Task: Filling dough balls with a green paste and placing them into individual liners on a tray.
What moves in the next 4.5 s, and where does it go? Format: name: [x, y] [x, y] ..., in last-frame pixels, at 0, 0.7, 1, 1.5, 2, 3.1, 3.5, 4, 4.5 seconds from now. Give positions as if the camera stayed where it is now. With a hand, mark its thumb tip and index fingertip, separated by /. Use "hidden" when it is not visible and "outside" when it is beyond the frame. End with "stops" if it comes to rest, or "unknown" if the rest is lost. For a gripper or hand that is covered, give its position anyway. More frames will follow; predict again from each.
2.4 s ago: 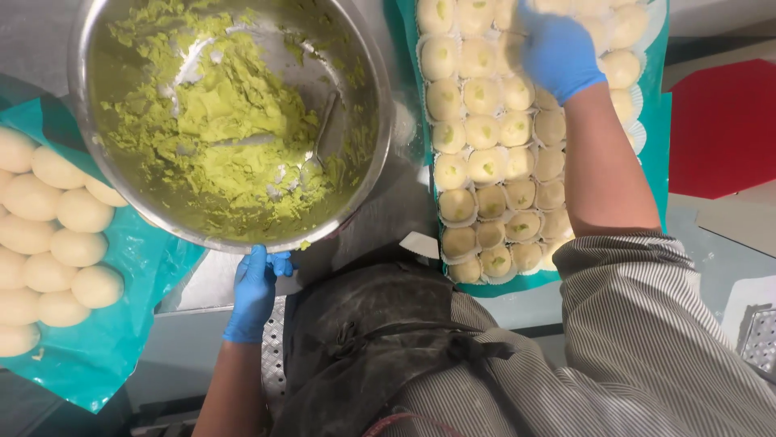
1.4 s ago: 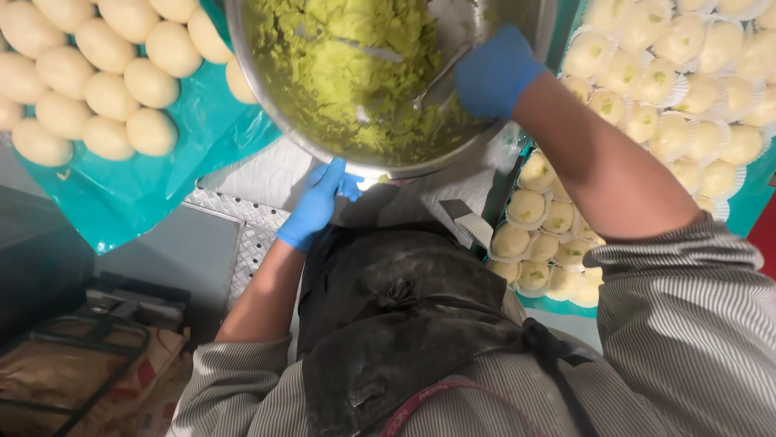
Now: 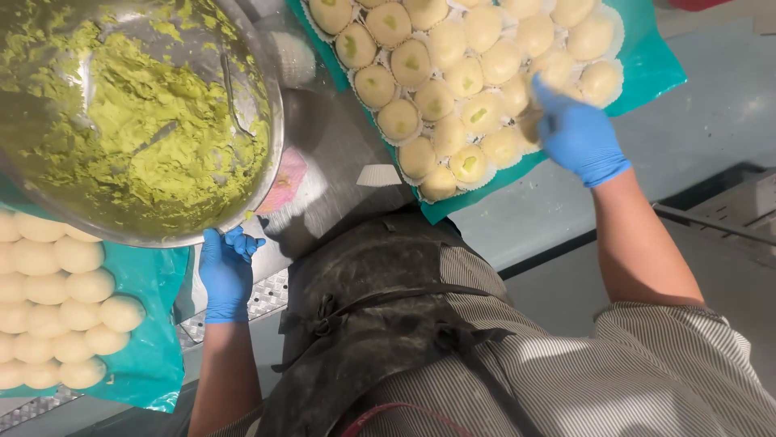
steel mixing bowl of green paste: [131, 103] [125, 109] [154, 132] [163, 140] [139, 118] [129, 118] [159, 151] [154, 151] [160, 117]
left hand: [203, 232]/[237, 232] [209, 236]/[233, 240] [216, 246]/[245, 246] [210, 246]/[242, 253] [210, 246]/[234, 248] [216, 250]/[245, 263] [202, 255]/[229, 254] [197, 257]/[226, 255] [224, 244]/[244, 251]
right hand: [544, 122]/[534, 95] [506, 83]/[492, 44] [374, 107]/[348, 94] [277, 137]/[289, 133] [490, 40]/[464, 26] [439, 27]/[434, 23] [225, 196]/[212, 199] [221, 204]/[217, 221] [293, 151]/[270, 153]

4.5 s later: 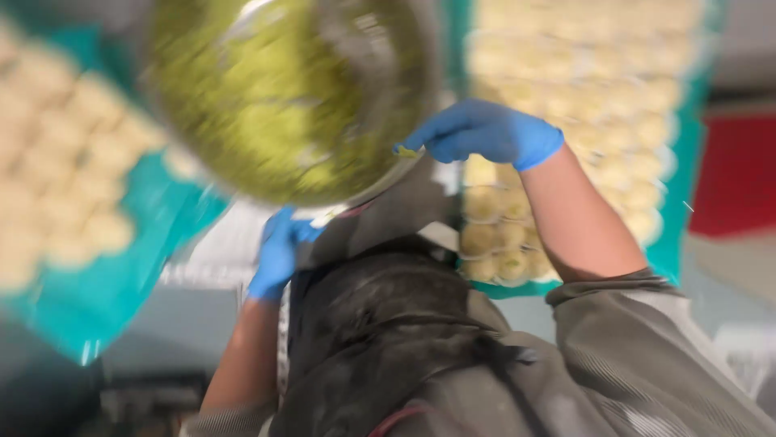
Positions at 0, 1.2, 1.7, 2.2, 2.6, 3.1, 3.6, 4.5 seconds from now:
steel mixing bowl of green paste: [291, 73] [272, 65] [265, 69] [266, 76] [269, 98] [304, 99] [282, 85] [274, 79]
left hand: [288, 208]/[303, 222] [284, 218]/[301, 239] [282, 221]/[299, 240] [279, 225]/[299, 247] [280, 232]/[300, 248] [287, 214]/[298, 231] [286, 223]/[290, 230] [288, 232]/[302, 241]
right hand: [442, 151]/[418, 145] [639, 26]/[633, 23] [622, 55]/[623, 37] [656, 12]/[654, 12] outside [366, 152]/[387, 154] [371, 161]/[353, 170] unknown

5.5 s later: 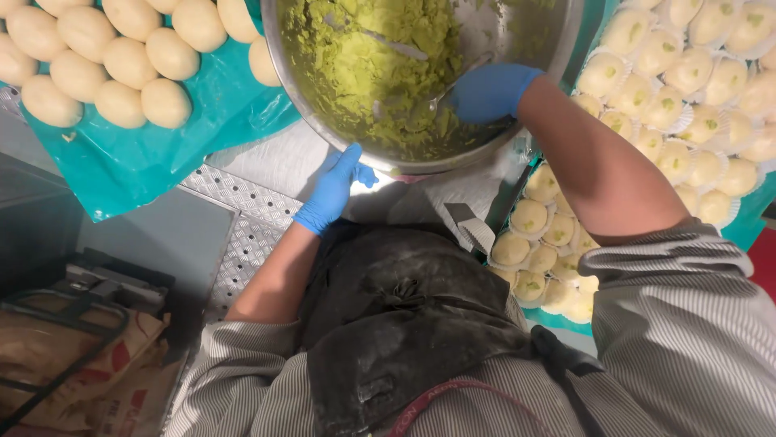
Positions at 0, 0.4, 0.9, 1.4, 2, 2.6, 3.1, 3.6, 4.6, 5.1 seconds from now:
steel mixing bowl of green paste: [420, 42] [407, 19] outside outside outside [403, 0] outside outside [409, 45] [399, 33]
left hand: [353, 150]/[365, 159] [346, 151]/[352, 175] [349, 156]/[362, 169] [346, 156]/[357, 169] [353, 157]/[366, 169] [353, 151]/[363, 178] [348, 153]/[357, 166] [348, 144]/[358, 161] [347, 150]/[362, 168] [350, 141]/[361, 177]

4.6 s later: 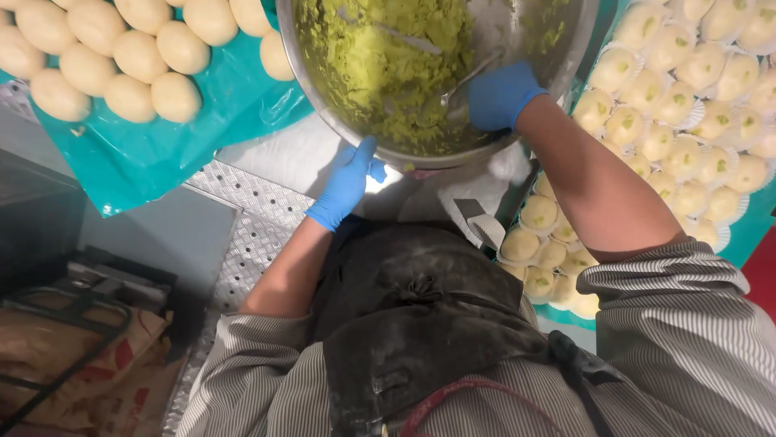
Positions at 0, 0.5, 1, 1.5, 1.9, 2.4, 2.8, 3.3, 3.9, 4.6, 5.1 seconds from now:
steel mixing bowl of green paste: [434, 36] [427, 23] [422, 3] outside outside [442, 34] [435, 32] [426, 24] outside outside outside
left hand: [367, 142]/[381, 161] [372, 132]/[381, 169] [376, 146]/[383, 172] [378, 140]/[387, 163] [366, 136]/[381, 160] [388, 136]/[389, 161] [378, 131]/[383, 167] [372, 143]/[384, 156] [388, 124]/[398, 141] stops
right hand: [485, 103]/[494, 110] [433, 125]/[450, 135] [695, 193]/[690, 177] [774, 211]/outside [707, 221]/[702, 205] [444, 119]/[458, 125] [437, 119]/[438, 121] [481, 117]/[460, 119] outside [751, 227]/[749, 232] [743, 247]/[758, 221]

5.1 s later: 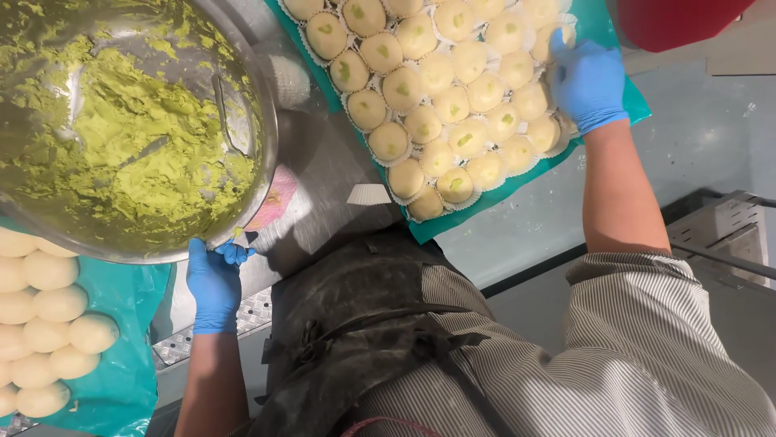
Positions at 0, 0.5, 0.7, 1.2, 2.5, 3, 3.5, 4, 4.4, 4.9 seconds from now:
steel mixing bowl of green paste: [115, 118] [151, 145] [154, 157] [160, 145] [139, 159] [145, 164] [127, 135] [130, 116] [134, 144] [167, 160]
left hand: [194, 240]/[215, 237] [209, 240]/[240, 248] [199, 248]/[226, 243] [216, 240]/[245, 236] [198, 253]/[221, 246] [198, 248]/[235, 249] [196, 247]/[228, 243] [202, 234]/[231, 236] [184, 262]/[218, 263] [164, 260]/[187, 260]
right hand: [563, 66]/[553, 36] [254, 159]/[259, 153] [249, 188]/[256, 183] [242, 185]/[246, 186] [267, 152]/[277, 146] [229, 205]/[257, 197] [493, 127]/[471, 109] [586, 105]/[574, 78] [519, 95]/[504, 82] [274, 175]/[268, 184]

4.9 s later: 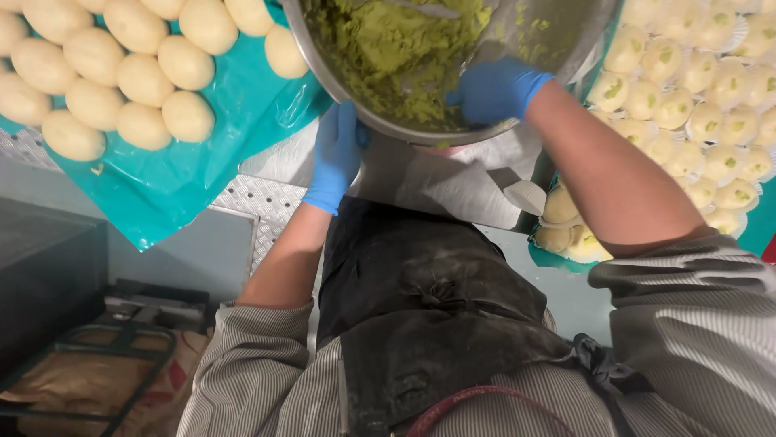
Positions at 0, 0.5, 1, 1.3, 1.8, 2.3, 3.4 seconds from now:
steel mixing bowl of green paste: [446, 18] outside outside outside outside outside outside
left hand: [347, 107]/[361, 122] [358, 104]/[366, 115] [343, 96]/[351, 110] [345, 95]/[354, 99] [339, 85]/[351, 89] [336, 86]/[345, 91] [525, 180]/[549, 144]
right hand: [477, 101]/[453, 104] [631, 166]/[609, 144] outside outside/[768, 198] [752, 261]/[757, 241] [734, 250]/[756, 209] [664, 216]/[636, 198]

